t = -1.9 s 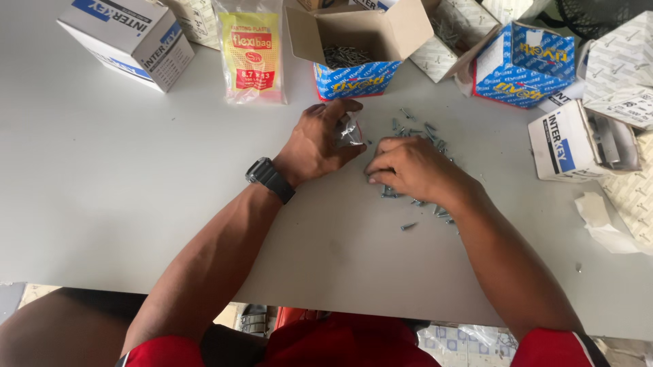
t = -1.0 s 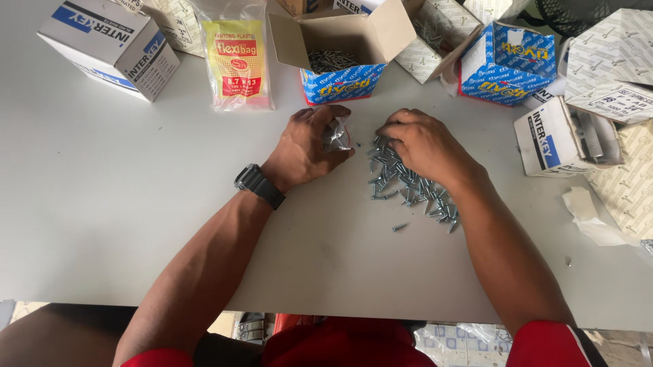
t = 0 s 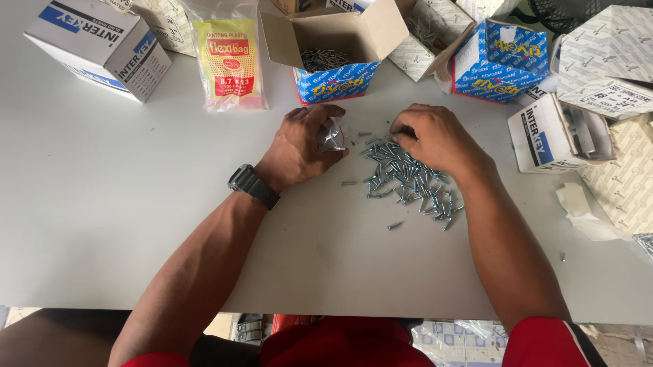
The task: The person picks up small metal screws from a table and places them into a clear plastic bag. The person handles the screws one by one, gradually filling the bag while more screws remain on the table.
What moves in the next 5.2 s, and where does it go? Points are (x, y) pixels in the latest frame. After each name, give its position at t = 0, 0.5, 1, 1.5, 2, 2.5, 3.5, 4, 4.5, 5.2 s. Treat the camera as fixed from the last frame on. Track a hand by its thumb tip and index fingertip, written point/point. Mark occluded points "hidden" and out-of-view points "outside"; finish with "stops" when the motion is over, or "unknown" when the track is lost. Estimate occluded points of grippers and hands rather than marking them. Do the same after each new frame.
handful of small metal screws: (423, 128) (423, 135) (418, 127) (425, 123) (406, 121) (397, 124) (386, 125) (408, 127) (413, 132) (422, 128)
right hand: (397, 135)/(393, 132) (408, 144)/(402, 133) (412, 132)/(406, 129) (408, 137)/(405, 125) (392, 125)/(386, 118) (387, 117)/(383, 114) (367, 126)/(366, 119) (395, 117)/(389, 103) (393, 148)/(390, 137) (431, 110)/(411, 123)

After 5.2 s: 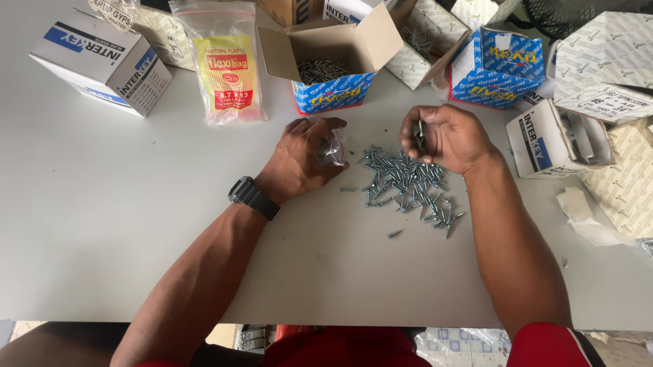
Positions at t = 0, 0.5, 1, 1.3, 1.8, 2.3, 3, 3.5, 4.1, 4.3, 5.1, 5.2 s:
handful of small metal screws: (419, 136) (402, 142) (401, 135) (396, 144) (416, 140) (409, 144) (396, 131) (378, 143) (340, 140) (336, 139) hidden hidden
right hand: (429, 118)/(409, 131) (386, 153)/(389, 151) (381, 142)/(376, 134) (381, 151)/(377, 147) (412, 132)/(407, 130) (393, 160)/(390, 154) (374, 132)/(375, 125) (366, 137)/(363, 135) (351, 142)/(337, 121) (348, 143)/(335, 115) (337, 142)/(328, 129) (352, 134)/(342, 126)

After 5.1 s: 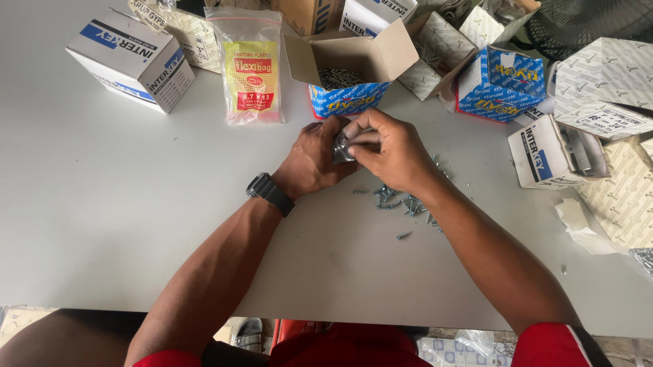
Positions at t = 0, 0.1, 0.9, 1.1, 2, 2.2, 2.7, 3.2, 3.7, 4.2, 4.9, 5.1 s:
handful of small metal screws: hidden hidden hidden (410, 150) (396, 157) (393, 159) (401, 140) (400, 149) (402, 149) (407, 141) (395, 159) (410, 159)
right hand: (355, 144)/(347, 131) (370, 138)/(361, 129) (404, 158)/(398, 150) (407, 151)/(399, 140) (389, 159)/(384, 152) (388, 163)/(385, 162) (389, 142)/(389, 135) (385, 150)/(380, 141) (392, 154)/(386, 148) (394, 150)/(388, 140) (379, 170)/(381, 166) (403, 152)/(394, 151)

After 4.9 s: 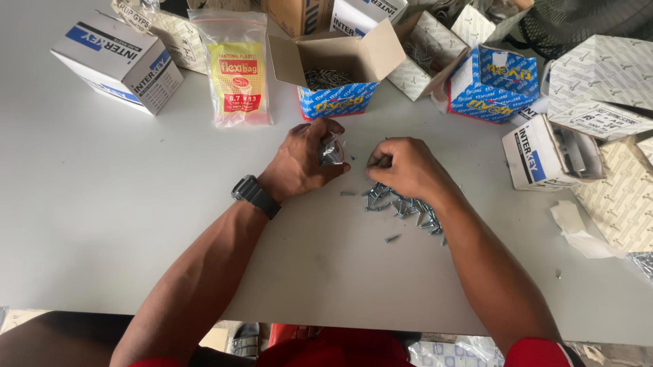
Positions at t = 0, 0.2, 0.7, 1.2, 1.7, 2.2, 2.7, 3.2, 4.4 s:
handful of small metal screws: (384, 161) (398, 160) (393, 165) (396, 158) (395, 158) (417, 161) (451, 165) (454, 164) (460, 158)
right hand: (367, 172)/(369, 168) (391, 153)/(382, 153) (382, 172)/(379, 170) (382, 170)/(384, 165) (373, 164)/(372, 164) (406, 149)/(403, 146) (424, 171)/(424, 160) (439, 164)/(434, 156) (468, 144)/(455, 147)

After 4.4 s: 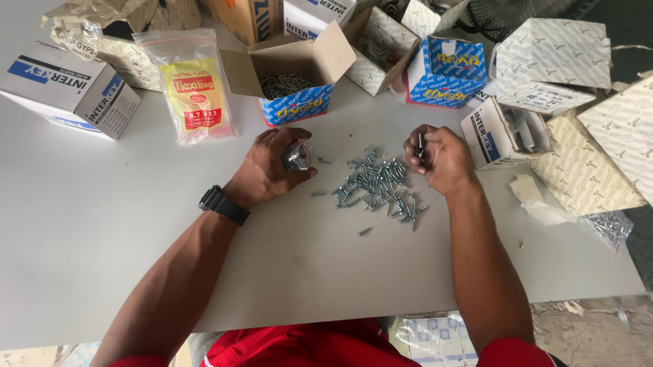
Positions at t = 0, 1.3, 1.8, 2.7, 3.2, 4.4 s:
handful of small metal screws: (420, 148) (431, 160) (430, 159) (421, 158) (426, 163) (418, 160)
right hand: (426, 134)/(415, 137) (408, 181)/(402, 162) (410, 174)/(410, 166) (396, 172)/(396, 160) (417, 154)/(413, 149) (405, 145)/(402, 145)

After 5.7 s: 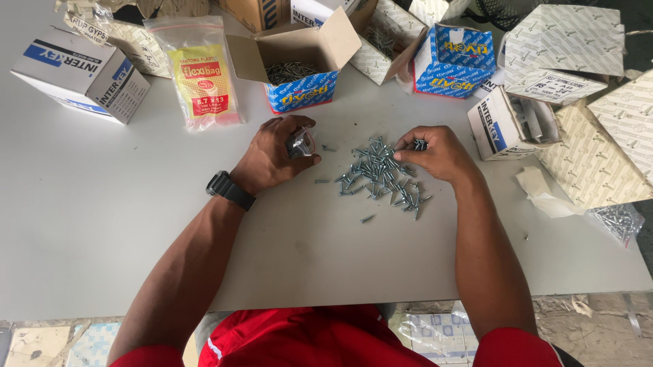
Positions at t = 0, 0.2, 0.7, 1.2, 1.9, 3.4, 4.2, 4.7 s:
handful of small metal screws: (417, 145) (417, 143) (417, 145) (418, 144) (408, 145) (305, 143) hidden hidden
right hand: (395, 158)/(396, 146) (397, 153)/(396, 144) (398, 151)/(396, 146) (400, 149)/(396, 145) (393, 147)/(389, 141) (312, 145)/(302, 104) (375, 145)/(369, 141) (392, 140)/(387, 131)

